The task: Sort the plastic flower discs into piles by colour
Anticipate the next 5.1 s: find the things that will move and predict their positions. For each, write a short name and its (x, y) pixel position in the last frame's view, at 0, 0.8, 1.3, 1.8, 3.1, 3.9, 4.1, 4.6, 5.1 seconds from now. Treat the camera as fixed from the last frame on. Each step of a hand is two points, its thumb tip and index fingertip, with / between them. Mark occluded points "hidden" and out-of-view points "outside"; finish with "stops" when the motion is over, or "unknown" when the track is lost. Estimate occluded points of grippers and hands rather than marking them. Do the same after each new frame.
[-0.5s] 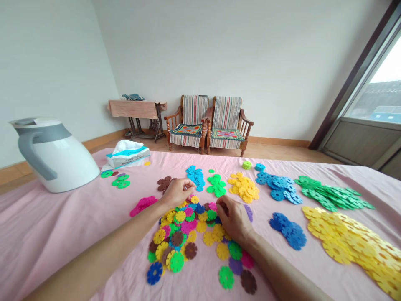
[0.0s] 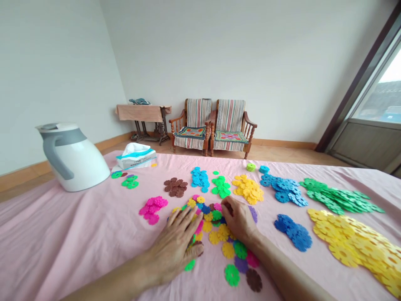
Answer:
light blue flower disc: hidden hidden (195, 209) (182, 203) (197, 169) hidden hidden hidden hidden
light blue flower disc: hidden hidden hidden hidden hidden hidden hidden (184, 210) (189, 198)
left hand: (202, 246)/(204, 215) (197, 206)/(206, 205) (193, 209)/(197, 208) (185, 206)/(187, 203) (198, 173)/(196, 171) (184, 206)/(186, 204) (183, 211)/(183, 213) (182, 215)/(183, 211) (189, 197)/(188, 194)

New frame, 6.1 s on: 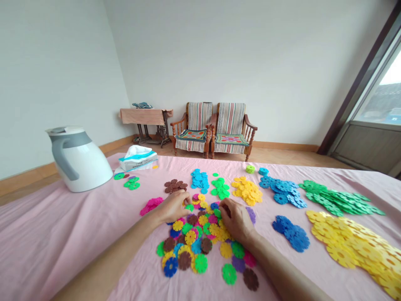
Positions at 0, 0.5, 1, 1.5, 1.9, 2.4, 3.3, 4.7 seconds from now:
left hand: (187, 211)/(190, 206) (205, 211)/(203, 209) (202, 206)/(200, 208) (192, 201)/(194, 204) stops
right hand: (223, 208)/(221, 212) (215, 212)/(212, 213) (217, 208)/(215, 213) (229, 187)/(227, 191) (219, 214)/(218, 211) (217, 217)/(219, 213) (225, 223)/(224, 219) (232, 230)/(224, 223)

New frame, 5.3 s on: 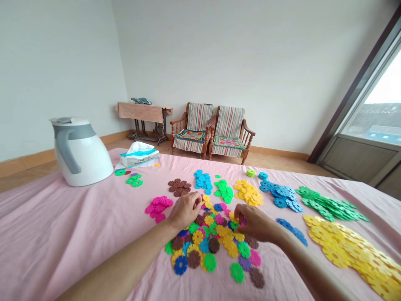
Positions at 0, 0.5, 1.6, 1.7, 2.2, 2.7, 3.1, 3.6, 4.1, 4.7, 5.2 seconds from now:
green flower disc: (237, 273) (237, 273) (237, 273) (237, 273) (237, 273) (237, 273) (237, 271) (229, 201) hidden hidden hidden
green flower disc: (244, 249) (244, 249) (243, 248) (243, 247) (233, 219) hidden hidden hidden hidden hidden hidden
right hand: (242, 229)/(239, 222) (236, 228)/(238, 223) (247, 251)/(248, 243) (247, 251)/(247, 243) (238, 218)/(237, 218) (234, 213)/(235, 217) (250, 278)/(236, 266) (235, 212)/(232, 211) (222, 230)/(218, 230) (227, 248)/(221, 243) (231, 252)/(223, 243)

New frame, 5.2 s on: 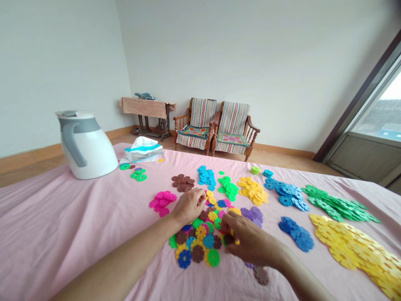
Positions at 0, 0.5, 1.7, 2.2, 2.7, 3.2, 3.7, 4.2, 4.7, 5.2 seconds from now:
green flower disc: (218, 223) (218, 223) (218, 223) (218, 223) (218, 223) (219, 223) (229, 199) hidden hidden hidden
left hand: (202, 200)/(202, 204) (202, 200)/(203, 203) (202, 200)/(203, 203) (202, 201)/(203, 203) (206, 200)/(204, 204) (207, 193)/(201, 204) (204, 192)/(201, 203) (209, 202)/(217, 195) (203, 197)/(212, 199) (207, 205)/(216, 207)
right hand: (235, 248)/(227, 238) (237, 246)/(230, 238) (232, 232)/(238, 230) (234, 231)/(240, 231) (237, 187)/(235, 189) (223, 231)/(219, 220) (231, 200)/(232, 199) (232, 203)/(227, 200) (244, 203)/(236, 203) (254, 209)/(250, 211)

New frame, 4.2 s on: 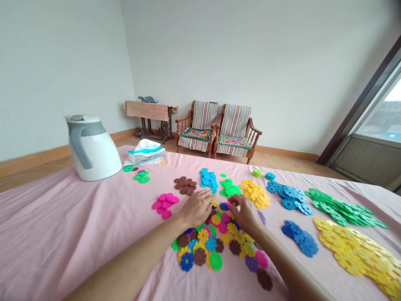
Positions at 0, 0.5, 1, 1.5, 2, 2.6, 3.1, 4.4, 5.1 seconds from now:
pink flower disc: hidden hidden hidden hidden hidden hidden hidden (210, 195) (199, 183)
left hand: (211, 204)/(219, 197) (205, 200)/(214, 201) (209, 207)/(218, 209) (211, 208)/(218, 211) (210, 207)/(218, 210) (210, 207)/(219, 210) (211, 207)/(218, 211) (208, 197)/(209, 201) (193, 185)/(193, 190)
right hand: (234, 205)/(229, 203) (247, 206)/(238, 205) (257, 212)/(252, 214) (257, 228)/(240, 219) (263, 220)/(249, 214) (253, 229)/(247, 223) (252, 228)/(246, 221) (224, 209)/(221, 209) (220, 215)/(216, 216)

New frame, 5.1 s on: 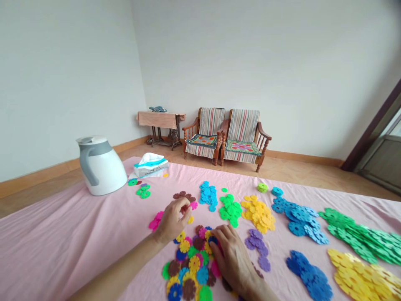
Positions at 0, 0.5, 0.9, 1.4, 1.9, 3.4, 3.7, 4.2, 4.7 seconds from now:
pink flower disc: (194, 205) (153, 215) hidden hidden hidden hidden hidden hidden hidden
brown flower disc: (174, 268) (174, 268) (174, 268) (174, 268) (174, 268) (174, 268) (174, 268) (179, 257) (181, 199)
brown flower disc: (199, 230) (199, 230) (199, 230) (198, 228) (190, 208) hidden hidden hidden hidden
left hand: (188, 207)/(187, 212) (154, 217)/(153, 214) (167, 234)/(176, 215) (196, 231)/(207, 225) (192, 214)/(197, 211) (181, 217)/(182, 217) (164, 273)/(177, 266) (172, 264)/(180, 259) (180, 204)/(183, 203)
right hand: (214, 241)/(210, 242) (214, 240)/(209, 239) (215, 240)/(210, 239) (222, 234)/(216, 235) (222, 234)/(219, 242) stops

